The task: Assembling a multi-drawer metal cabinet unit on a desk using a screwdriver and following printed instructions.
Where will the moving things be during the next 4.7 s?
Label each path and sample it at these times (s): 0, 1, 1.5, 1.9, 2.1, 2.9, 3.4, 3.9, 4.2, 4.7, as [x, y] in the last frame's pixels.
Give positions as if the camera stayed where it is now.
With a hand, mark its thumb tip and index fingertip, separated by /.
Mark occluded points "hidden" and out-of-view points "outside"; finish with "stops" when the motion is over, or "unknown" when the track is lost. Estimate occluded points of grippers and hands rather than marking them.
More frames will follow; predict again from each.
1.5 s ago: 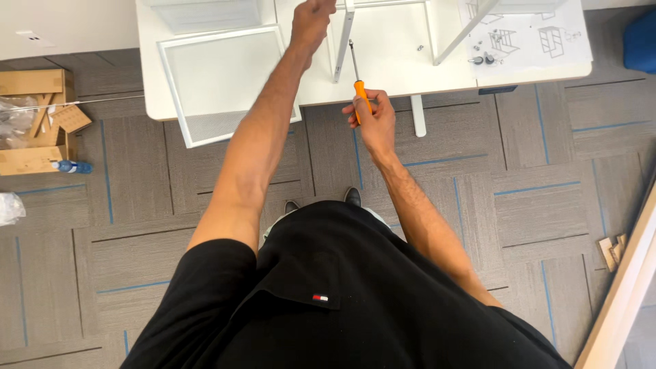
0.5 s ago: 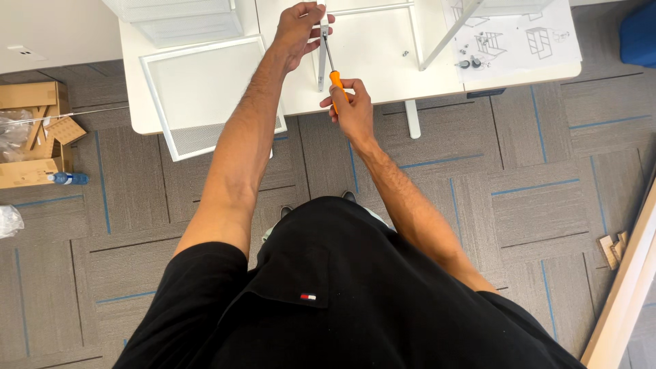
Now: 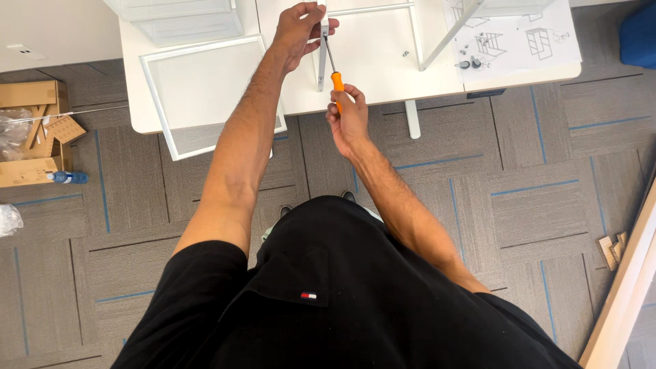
right hand: [334, 92]/[343, 87] [343, 90]/[330, 91] [338, 95]/[333, 95] [336, 93]/[339, 92] [345, 89]/[331, 93] [343, 89]/[332, 92] [346, 86]/[328, 91] [333, 88]/[337, 91] [343, 86]/[331, 90] [335, 84]/[342, 86]

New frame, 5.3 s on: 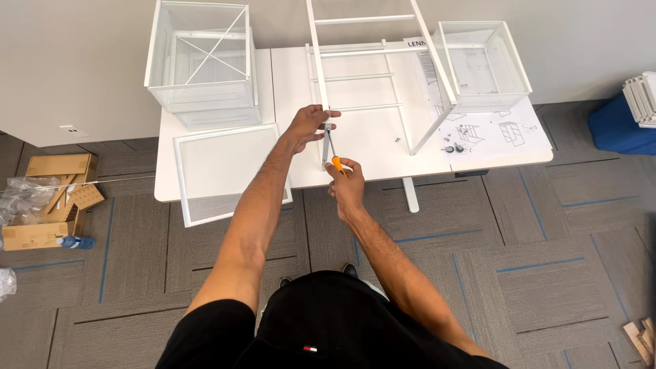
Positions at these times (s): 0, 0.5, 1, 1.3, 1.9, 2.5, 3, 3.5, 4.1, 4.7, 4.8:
right hand: [329, 163]/[337, 162] [338, 160]/[335, 162] [326, 160]/[331, 162] [334, 160]/[335, 163] [324, 160]/[329, 162] [338, 156]/[326, 161] [334, 160]/[339, 160] [331, 156]/[321, 157] [340, 154]/[331, 159] [333, 165]/[341, 160] [338, 160]/[346, 158]

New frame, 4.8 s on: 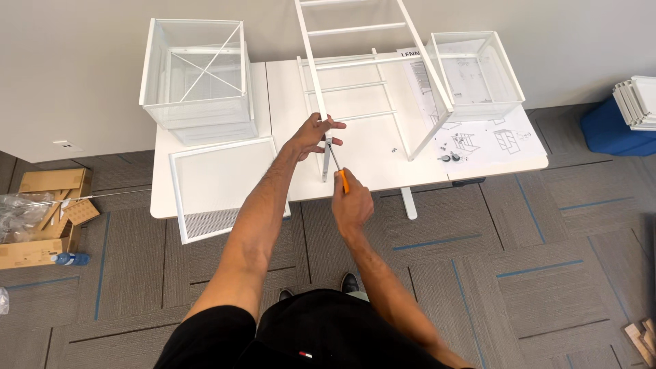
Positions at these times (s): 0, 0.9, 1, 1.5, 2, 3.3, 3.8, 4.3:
orange-handled screwdriver: [341, 174] [342, 174] [341, 175] [338, 168] [338, 173] [337, 170] [332, 172] [364, 186]
right hand: [336, 175]/[344, 172] [335, 175]/[343, 173] [338, 179]/[344, 171] [339, 167]/[339, 167] [334, 171]/[336, 172] [335, 168]/[336, 168] [335, 166]/[327, 166] [366, 181]/[357, 181]

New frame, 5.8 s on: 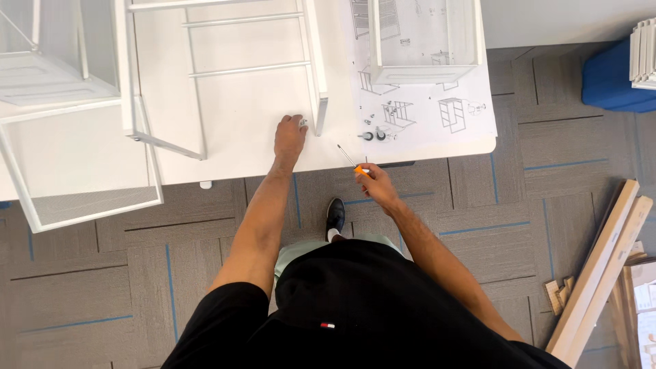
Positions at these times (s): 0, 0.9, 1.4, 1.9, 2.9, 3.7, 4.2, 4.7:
orange-handled screwdriver: [359, 169] [313, 167] [287, 172] [313, 160] [337, 154] [328, 157] stops
small metal screw: [302, 122] [273, 136] [266, 134] [302, 112] [330, 101] stops
left hand: [303, 126]/[299, 116] [265, 142]/[271, 137] [250, 135]/[257, 133] [286, 121]/[303, 125] [327, 79]/[327, 61] stops
right hand: [356, 174]/[357, 167] [314, 176]/[312, 164] [286, 178]/[285, 166] [314, 169]/[312, 153] [335, 163]/[340, 150] [333, 158]/[326, 159] [339, 162]/[325, 159] [338, 163]/[318, 159]

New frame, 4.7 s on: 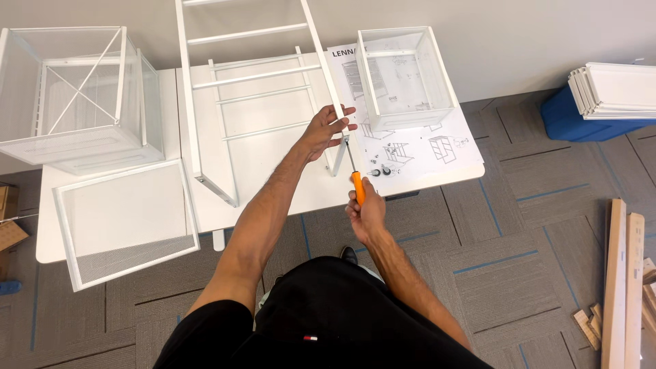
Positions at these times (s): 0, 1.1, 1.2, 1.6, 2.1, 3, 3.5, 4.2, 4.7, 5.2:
right hand: [366, 179]/[347, 180] [358, 180]/[350, 178] [362, 178]/[350, 175] [351, 180]/[361, 177] [355, 176]/[350, 177] [354, 170]/[343, 174] [355, 174]/[345, 176] [351, 179]/[360, 172] [355, 170]/[343, 172] [354, 175]/[363, 172]

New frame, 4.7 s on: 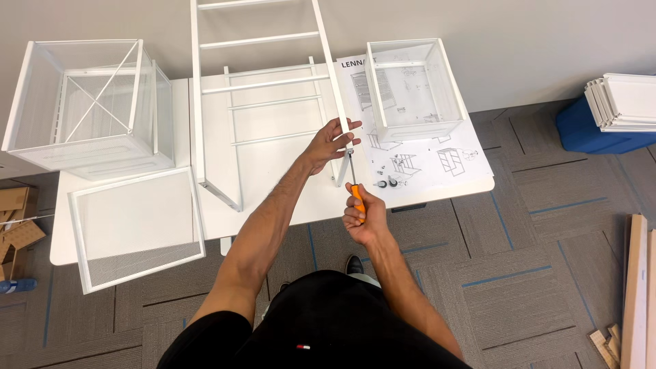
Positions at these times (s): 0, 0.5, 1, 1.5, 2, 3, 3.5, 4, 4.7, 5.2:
right hand: [360, 184]/[349, 185] [359, 190]/[368, 186] [363, 184]/[352, 188] [350, 192]/[361, 187] [359, 184]/[367, 181] [355, 179]/[357, 177] [361, 178]/[351, 177] [353, 182]/[362, 176] [359, 176]/[348, 179] [371, 179]/[356, 184]

